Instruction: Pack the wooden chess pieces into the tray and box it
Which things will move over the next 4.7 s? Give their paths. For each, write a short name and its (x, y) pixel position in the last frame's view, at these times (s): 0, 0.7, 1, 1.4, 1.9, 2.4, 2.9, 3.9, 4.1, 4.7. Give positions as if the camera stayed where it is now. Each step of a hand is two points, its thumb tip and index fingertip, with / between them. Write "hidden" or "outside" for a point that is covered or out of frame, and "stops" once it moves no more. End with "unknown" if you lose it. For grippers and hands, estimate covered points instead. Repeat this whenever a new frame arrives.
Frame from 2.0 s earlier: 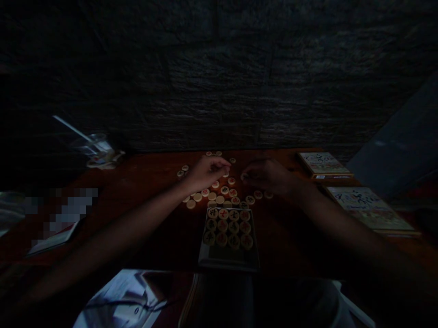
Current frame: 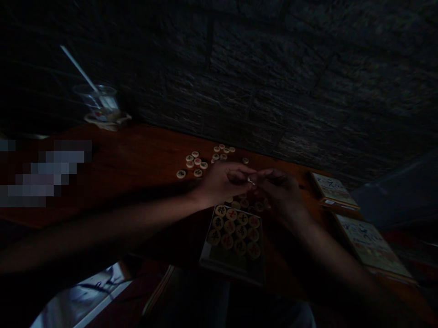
round wooden chess piece: (251, 180) (252, 176) (249, 177) (251, 180) (253, 175) (253, 179) (253, 171) (252, 176) stops
left hand: (255, 188)/(257, 176) (256, 184)/(258, 172) (254, 181)/(254, 174) (255, 189)/(257, 176) (253, 176)/(255, 170) (255, 188)/(256, 175) (253, 170)/(255, 164) (257, 173)/(254, 187) (257, 178)/(253, 185) (257, 178)/(254, 184)
right hand: (250, 179)/(254, 178) (250, 178)/(253, 175) (251, 175)/(251, 175) (248, 179)/(251, 179) (250, 181)/(253, 175) (254, 174)/(253, 178) (255, 175)/(252, 169) (248, 184)/(251, 169) stops

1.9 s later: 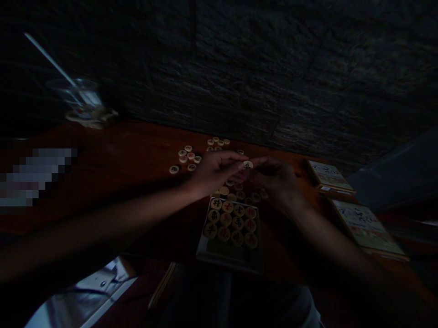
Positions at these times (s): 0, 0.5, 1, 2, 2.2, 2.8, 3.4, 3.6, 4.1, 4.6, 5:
left hand: (248, 166)/(250, 160) (250, 178)/(251, 165) (247, 159)/(250, 154) (252, 163)/(249, 177) (251, 168)/(249, 175) (252, 168)/(249, 174) (252, 167)/(249, 178) (252, 170)/(249, 176) (254, 170)/(251, 178) (254, 168)/(253, 179) (253, 170)/(254, 174)
right hand: (245, 171)/(248, 165) (248, 163)/(248, 168) (249, 164)/(247, 159) (243, 175)/(245, 160) stops

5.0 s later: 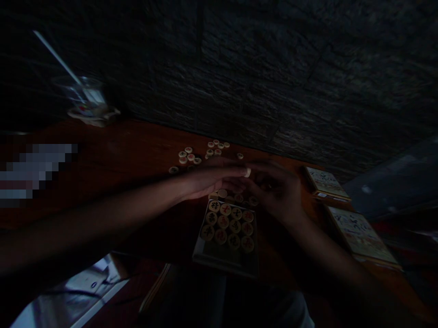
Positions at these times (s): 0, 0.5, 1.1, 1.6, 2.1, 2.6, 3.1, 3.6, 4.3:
left hand: (252, 173)/(252, 177) (249, 178)/(249, 162) (246, 168)/(248, 163) (251, 183)/(253, 171) (248, 173)/(251, 163) (250, 182)/(254, 170) (249, 174)/(251, 164) (248, 166)/(249, 171) (246, 167)/(249, 167)
right hand: (244, 179)/(243, 167) (244, 171)/(246, 166) (243, 170)/(243, 169) (242, 172)/(243, 178) (242, 174)/(242, 171) (242, 172)/(242, 175) (242, 173)/(241, 170) (248, 175)/(245, 165) (245, 177)/(244, 162)

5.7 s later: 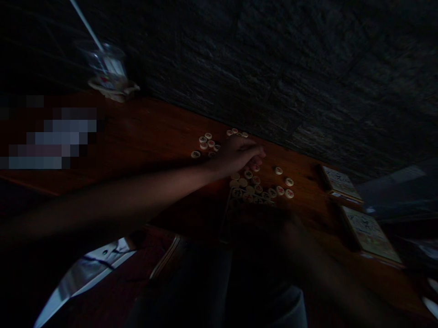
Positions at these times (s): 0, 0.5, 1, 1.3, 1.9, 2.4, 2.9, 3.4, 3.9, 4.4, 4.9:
left hand: (263, 149)/(265, 158) (262, 149)/(264, 158) (261, 149)/(263, 158) (262, 148)/(263, 156) (261, 151)/(261, 162) (258, 153)/(260, 161) (259, 153)/(258, 161) (256, 155)/(258, 163) (273, 174)/(268, 170) (273, 177)/(270, 175) (269, 175)/(268, 169)
right hand: (233, 237)/(220, 228) (248, 249)/(220, 249) (247, 255)/(223, 248) (266, 234)/(247, 222) (296, 168)/(289, 167) (285, 171)/(287, 180) (283, 179)/(281, 176) (280, 180)/(282, 179) (277, 173)/(273, 166) (275, 172)/(271, 173) (276, 173)/(270, 171)

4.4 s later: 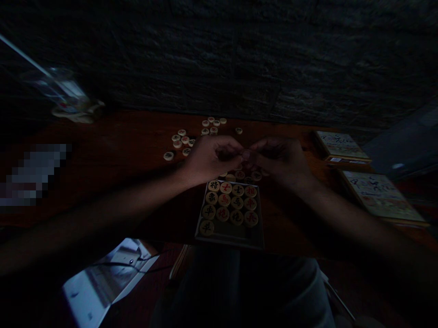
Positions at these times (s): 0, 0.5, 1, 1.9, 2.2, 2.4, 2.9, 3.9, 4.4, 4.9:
left hand: (247, 159)/(245, 157) (243, 158)/(243, 151) (245, 160)/(252, 150) (244, 152)/(246, 151) (245, 159)/(249, 151) (247, 164)/(249, 152) (246, 160)/(250, 147) (252, 165)/(255, 150) (247, 153)/(253, 144) (248, 153)/(251, 147)

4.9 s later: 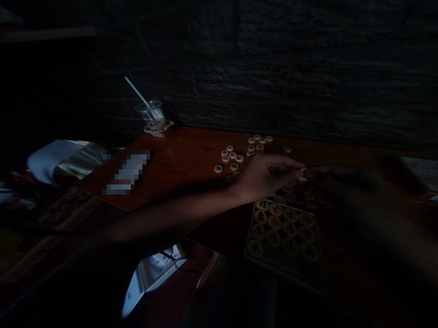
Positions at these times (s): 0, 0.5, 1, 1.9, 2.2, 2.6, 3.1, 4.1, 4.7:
round wooden chess piece: (302, 174) (306, 182) (304, 175) (305, 177) (305, 175) (308, 173) stops
left hand: (306, 177)/(308, 171) (314, 196)/(310, 184) (310, 173)/(306, 167) (311, 176)/(306, 169) (309, 171)/(304, 166) (310, 172)/(302, 168) (318, 175)/(314, 180) (318, 178)/(315, 184) (318, 174)/(309, 190)

